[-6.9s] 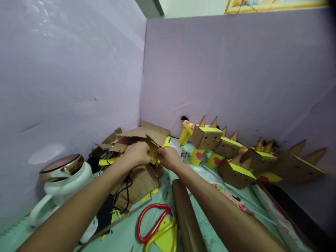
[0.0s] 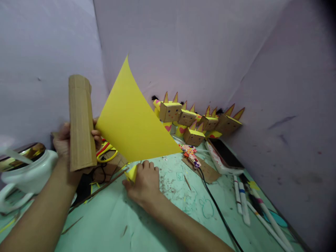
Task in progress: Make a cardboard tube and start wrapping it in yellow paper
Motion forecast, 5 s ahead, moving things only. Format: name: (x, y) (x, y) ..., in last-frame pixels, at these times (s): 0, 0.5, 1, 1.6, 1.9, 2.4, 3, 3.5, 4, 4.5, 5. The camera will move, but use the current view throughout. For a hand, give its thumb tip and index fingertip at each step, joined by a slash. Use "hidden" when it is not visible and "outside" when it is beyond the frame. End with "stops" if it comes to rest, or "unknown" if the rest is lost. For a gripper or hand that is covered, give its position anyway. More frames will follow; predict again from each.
brown cardboard tube: (81, 124) (86, 126) (97, 119) (104, 110) (107, 106) (119, 103) (202, 137) (135, 231) (145, 222) (153, 215) (154, 221)
large yellow paper sheet: (132, 122) (135, 124) (141, 125) (146, 120) (149, 118) (163, 122) (171, 99) (162, 189) (155, 186) stops
left hand: (63, 125)/(92, 116) (72, 123)/(96, 119) (86, 118)/(108, 117) (91, 110)/(117, 108) (94, 107)/(119, 107) (113, 107)/(128, 105) (152, 163)/(160, 135) (113, 215)/(141, 206) unknown
right hand: (125, 181)/(138, 170) (130, 194)/(128, 188) (141, 211)/(137, 195) (166, 189)/(178, 172) (156, 167)/(160, 156) unknown

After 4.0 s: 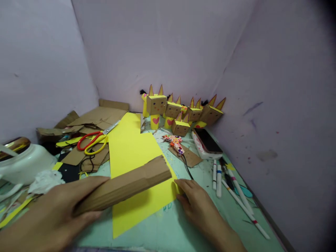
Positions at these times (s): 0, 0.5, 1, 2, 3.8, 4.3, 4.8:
brown cardboard tube: (128, 201) (136, 195) (137, 200) (147, 198) (129, 162) (132, 165) (128, 164)
large yellow paper sheet: (139, 172) (140, 169) (140, 169) (140, 169) (143, 184) (133, 181) (125, 179)
right hand: (183, 196)/(173, 185) (190, 186)/(184, 181) (188, 197)/(180, 180) (186, 190)/(187, 189) (137, 227)/(142, 224) unknown

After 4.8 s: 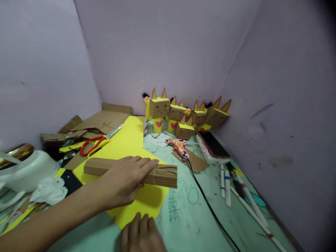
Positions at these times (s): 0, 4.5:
brown cardboard tube: (131, 172) (151, 158)
large yellow paper sheet: (129, 185) (153, 185)
left hand: (138, 181)/(158, 165) (124, 167)/(114, 143)
right hand: (121, 242)/(127, 224) (175, 215)/(182, 193)

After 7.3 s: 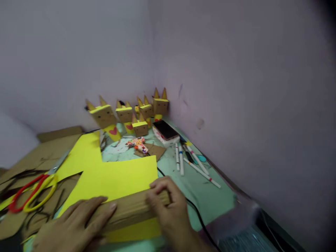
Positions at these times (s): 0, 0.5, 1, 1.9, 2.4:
brown cardboard tube: (122, 213) (107, 215) (91, 218) (102, 225) (114, 222)

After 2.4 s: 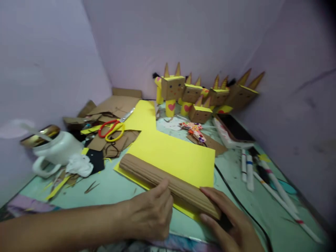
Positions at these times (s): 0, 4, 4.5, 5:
brown cardboard tube: (167, 184) (183, 198) (160, 200) (160, 193)
right hand: (205, 213)/(202, 193) (226, 228)/(218, 215) (220, 231)/(212, 232) (211, 204)/(213, 210)

